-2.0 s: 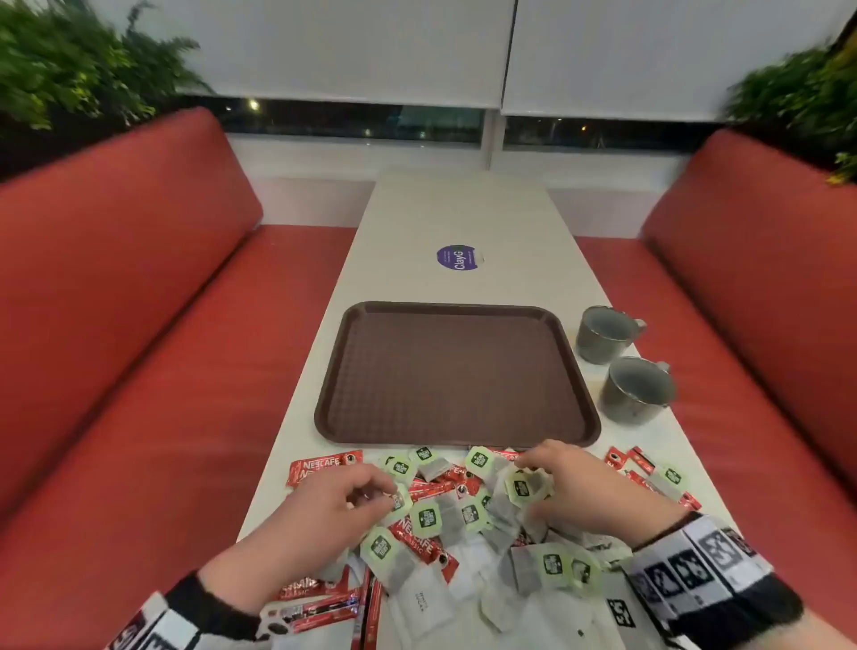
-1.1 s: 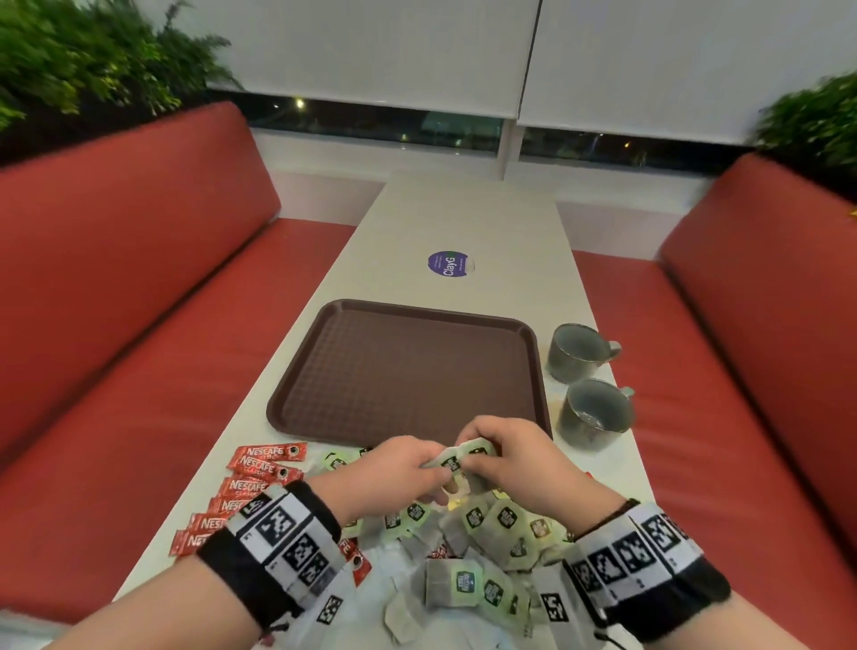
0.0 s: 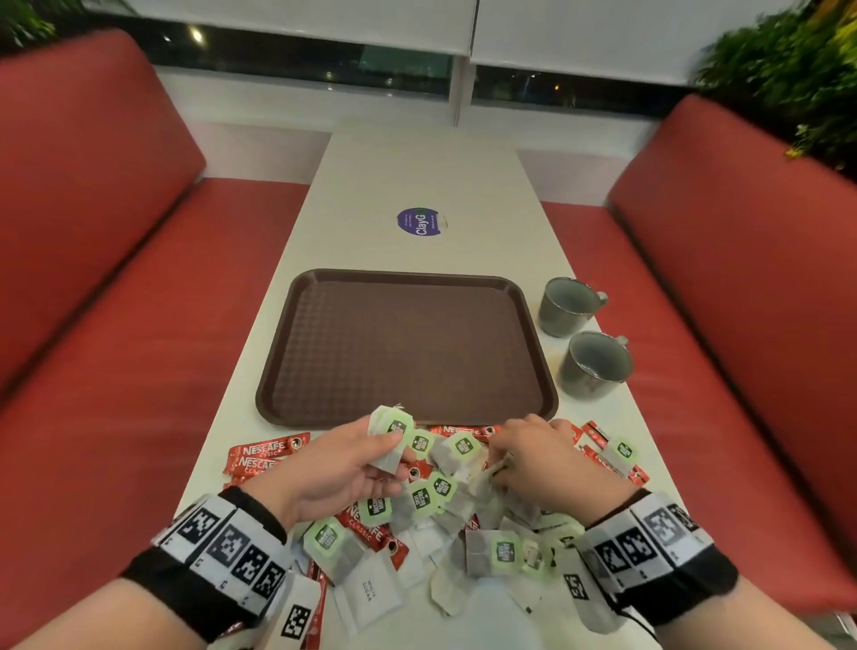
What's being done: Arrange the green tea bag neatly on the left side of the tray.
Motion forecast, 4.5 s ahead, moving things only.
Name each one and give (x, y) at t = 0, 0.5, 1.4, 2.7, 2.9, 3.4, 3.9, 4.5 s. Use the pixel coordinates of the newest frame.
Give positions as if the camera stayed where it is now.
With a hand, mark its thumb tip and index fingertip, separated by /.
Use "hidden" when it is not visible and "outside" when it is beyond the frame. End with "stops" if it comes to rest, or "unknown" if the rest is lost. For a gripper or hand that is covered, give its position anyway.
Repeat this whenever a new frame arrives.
bunch of green tea bags: (390, 437) (459, 459) (464, 460) (470, 489) (433, 478) (388, 480) (367, 450) (269, 355)
green tea bag: hidden hidden hidden hidden hidden (497, 500) (394, 464) (314, 289)
left hand: (404, 431)/(414, 430) (478, 472)/(483, 470) (506, 460)/(495, 455) (521, 508)/(506, 492) (467, 491)/(471, 475) (406, 483)/(418, 451) (388, 415)/(414, 441) (273, 369)/(287, 350)
right hand: (493, 469)/(486, 462) (468, 450)/(465, 434) (516, 481)/(533, 477) (472, 483)/(483, 483) (478, 454)/(483, 449) (499, 483)/(503, 483) (396, 447)/(400, 441) (333, 304)/(337, 298)

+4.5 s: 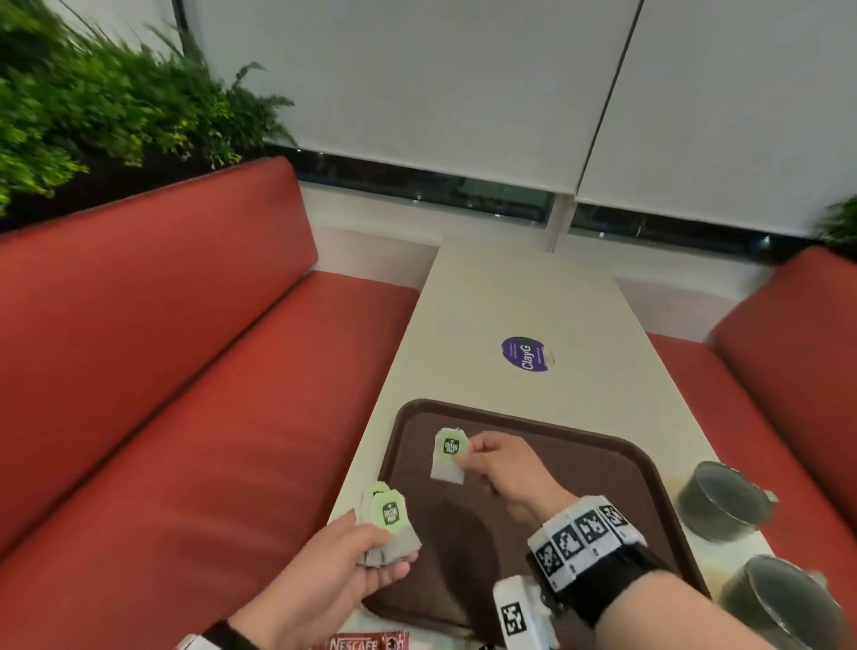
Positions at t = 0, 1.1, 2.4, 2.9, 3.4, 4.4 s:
bunch of green tea bags: (386, 524) (340, 510) (327, 487) (349, 472) (343, 487) (352, 480)
green tea bag: (449, 454) (419, 404) (417, 408) (414, 388) stops
green tea bag: hidden hidden hidden (372, 471) (417, 423) (415, 400)
left hand: (387, 543)/(405, 520) (348, 527)/(353, 492) (337, 488)/(346, 475) (371, 471)/(378, 458) (350, 485)/(364, 477) (369, 471)/(383, 458)
right hand: (456, 464)/(465, 462) (442, 398)/(442, 392) (432, 413)/(434, 404) (375, 470)/(379, 467) (423, 419)/(432, 419) (370, 472)/(374, 462)

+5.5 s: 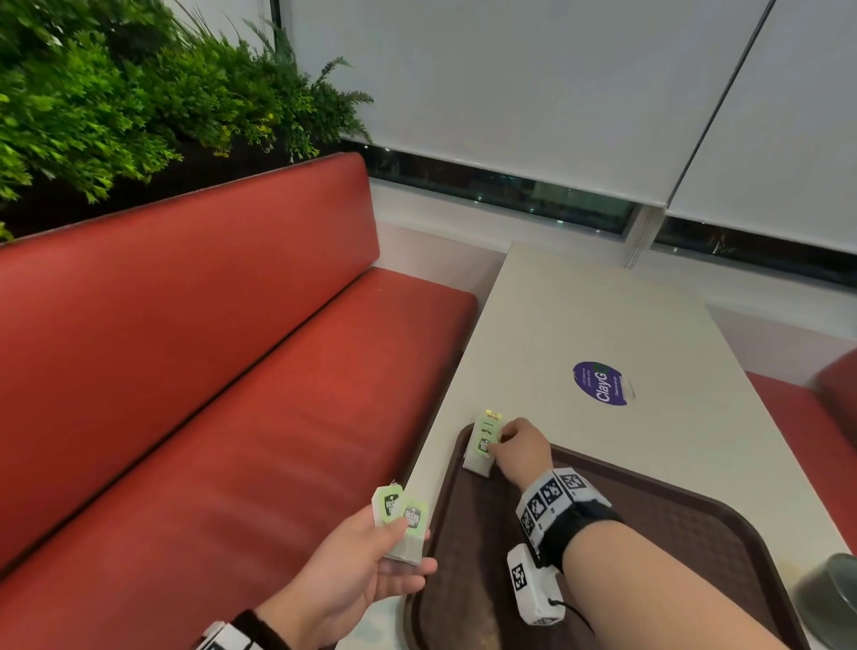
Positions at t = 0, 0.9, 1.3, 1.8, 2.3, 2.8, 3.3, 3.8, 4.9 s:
bunch of green tea bags: (392, 515) (415, 515) (400, 516) (410, 511) (458, 486) (469, 469) (471, 482) stops
green tea bag: (412, 531) (478, 460) (479, 469) (478, 462) (477, 455) (477, 455) (477, 455) (477, 455) hidden
left hand: (410, 520)/(423, 513) (415, 512)/(431, 499) (404, 514)/(418, 503) (413, 509)/(426, 498) (423, 517)/(424, 497) (347, 574)/(358, 568) (372, 633)/(388, 623) outside outside
right hand: (493, 445)/(500, 436) (491, 467)/(493, 464) (489, 463)/(504, 452) (459, 465)/(459, 464) (473, 485)/(479, 485) (489, 467)/(486, 461) outside outside outside

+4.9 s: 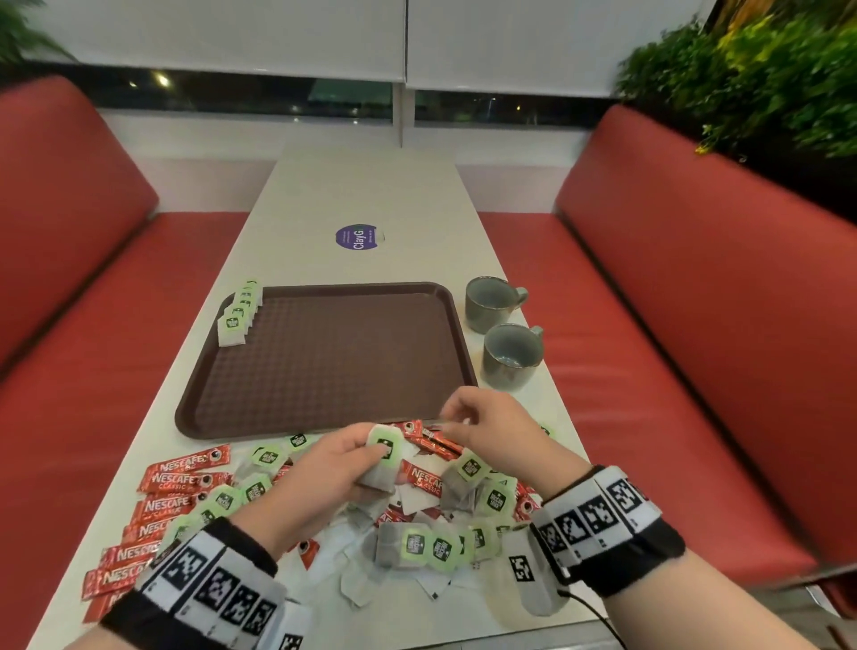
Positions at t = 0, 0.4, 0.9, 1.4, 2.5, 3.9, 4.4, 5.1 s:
bunch of green tea bags: (382, 456) (328, 456) (348, 453) (397, 450) (312, 480) (270, 474) (298, 461) (235, 464)
green tea bag: hidden hidden hidden hidden hidden hidden (352, 503) (356, 478)
green tea bag: (463, 477) (464, 474) (468, 479) (437, 470) hidden hidden hidden hidden
left hand: (384, 446)/(403, 445) (334, 438)/(348, 438) (361, 434)/(377, 430) (416, 418)/(432, 432) (333, 461)/(346, 461) (302, 471)/(305, 444) (312, 455)/(325, 440) (262, 475)/(270, 445)
right hand: (439, 425)/(441, 421) (467, 459)/(484, 453) (462, 469)/(476, 450) (438, 450)/(444, 431) (418, 516)/(421, 507) (377, 475)/(387, 465) (355, 475)/(359, 468) (373, 477)/(390, 475)

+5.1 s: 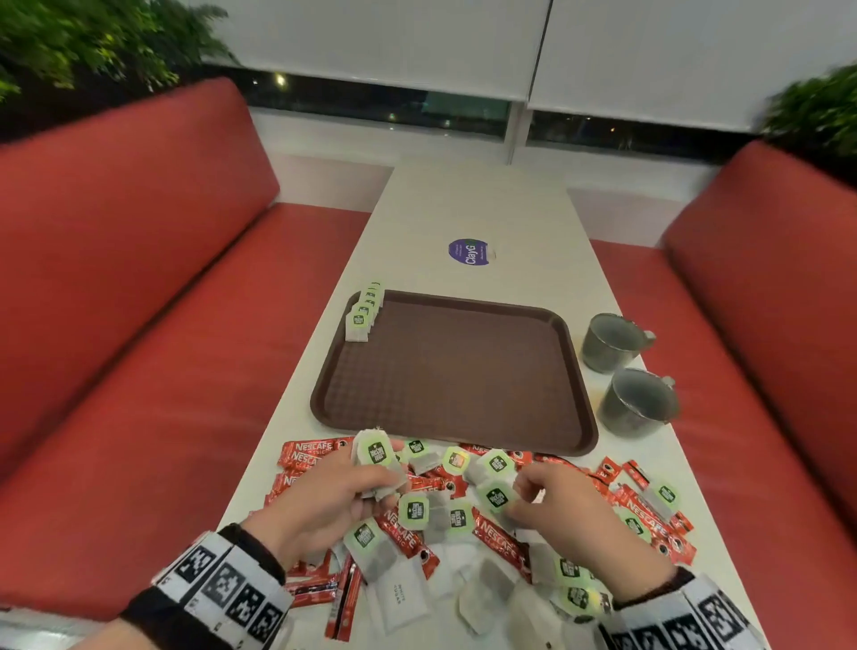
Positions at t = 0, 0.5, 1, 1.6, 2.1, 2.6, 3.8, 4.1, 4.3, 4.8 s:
bunch of green tea bags: (379, 462) (318, 418) (251, 417) (257, 391) (269, 383) (262, 393) (266, 386) (258, 391) (253, 392) (262, 386)
green tea bag: (498, 504) (365, 342) (344, 322) (347, 325) (313, 291) stops
green tea bag: hidden hidden hidden hidden (294, 380) (357, 332) (345, 323) stops
green tea bag: hidden hidden hidden hidden hidden hidden (318, 353) (346, 341) (347, 343) (342, 334)
left hand: (404, 479)/(409, 450) (340, 431)/(347, 409) (267, 441)/(284, 415) (273, 402)/(281, 380) (297, 389)/(305, 371) (270, 402)/(287, 381) (279, 384)/(293, 373) (268, 395)/(279, 378) (265, 395)/(269, 378) (286, 387)/(297, 372)
right hand: (504, 504)/(524, 507) (376, 358)/(384, 356) (356, 335)/(355, 330) (360, 335)/(371, 328) (297, 390)/(303, 382) (360, 343)/(364, 337) (328, 362)/(332, 360) (362, 351)/(357, 351) (358, 351)/(357, 348) (291, 366)/(302, 375)

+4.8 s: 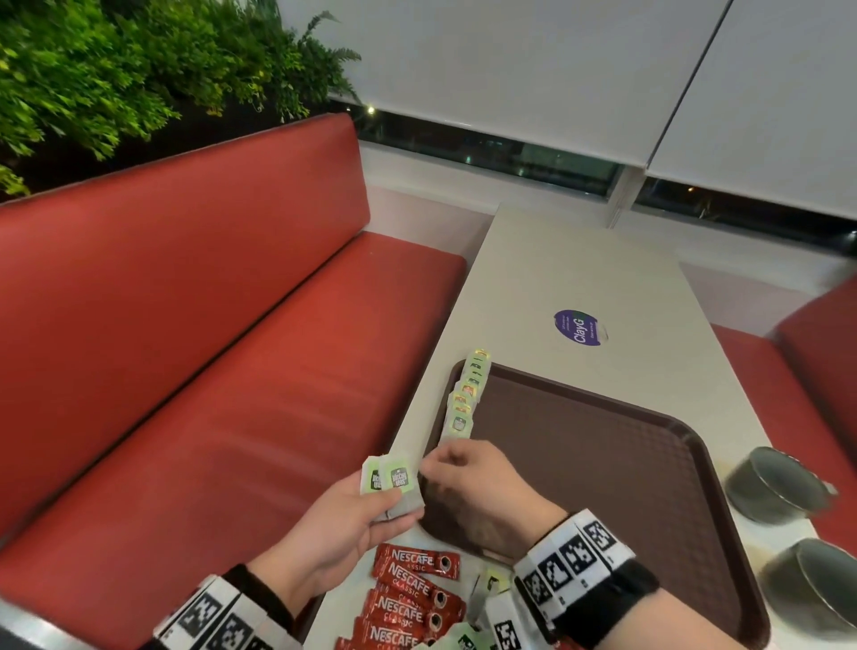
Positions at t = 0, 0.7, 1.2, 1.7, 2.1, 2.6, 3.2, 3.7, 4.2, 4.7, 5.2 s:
bunch of green tea bags: (378, 485) (376, 487) (374, 491) (426, 493) (447, 466) stops
green tea bag: (400, 485) (456, 446) (452, 447) (457, 435) stops
bunch of green tea bags: hidden hidden hidden hidden hidden outside outside outside outside (532, 620) (531, 593)
green tea bag: hidden hidden hidden hidden hidden hidden outside outside outside (515, 604) (516, 570)
left hand: (403, 492)/(414, 472) (382, 478)/(392, 467) (383, 488)/(393, 477) (437, 494)/(453, 486) (414, 492)/(414, 476) (357, 517)/(362, 505) (412, 592)/(411, 581) outside outside (549, 609)/(542, 588) (550, 586)/(566, 595)
right hand: (412, 466)/(419, 476) (465, 450)/(467, 446) (471, 446)/(476, 439) (432, 492)/(439, 495) (462, 461)/(464, 465) (463, 453)/(463, 451) (524, 492)/(521, 492) outside outside outside (532, 625)/(563, 641)

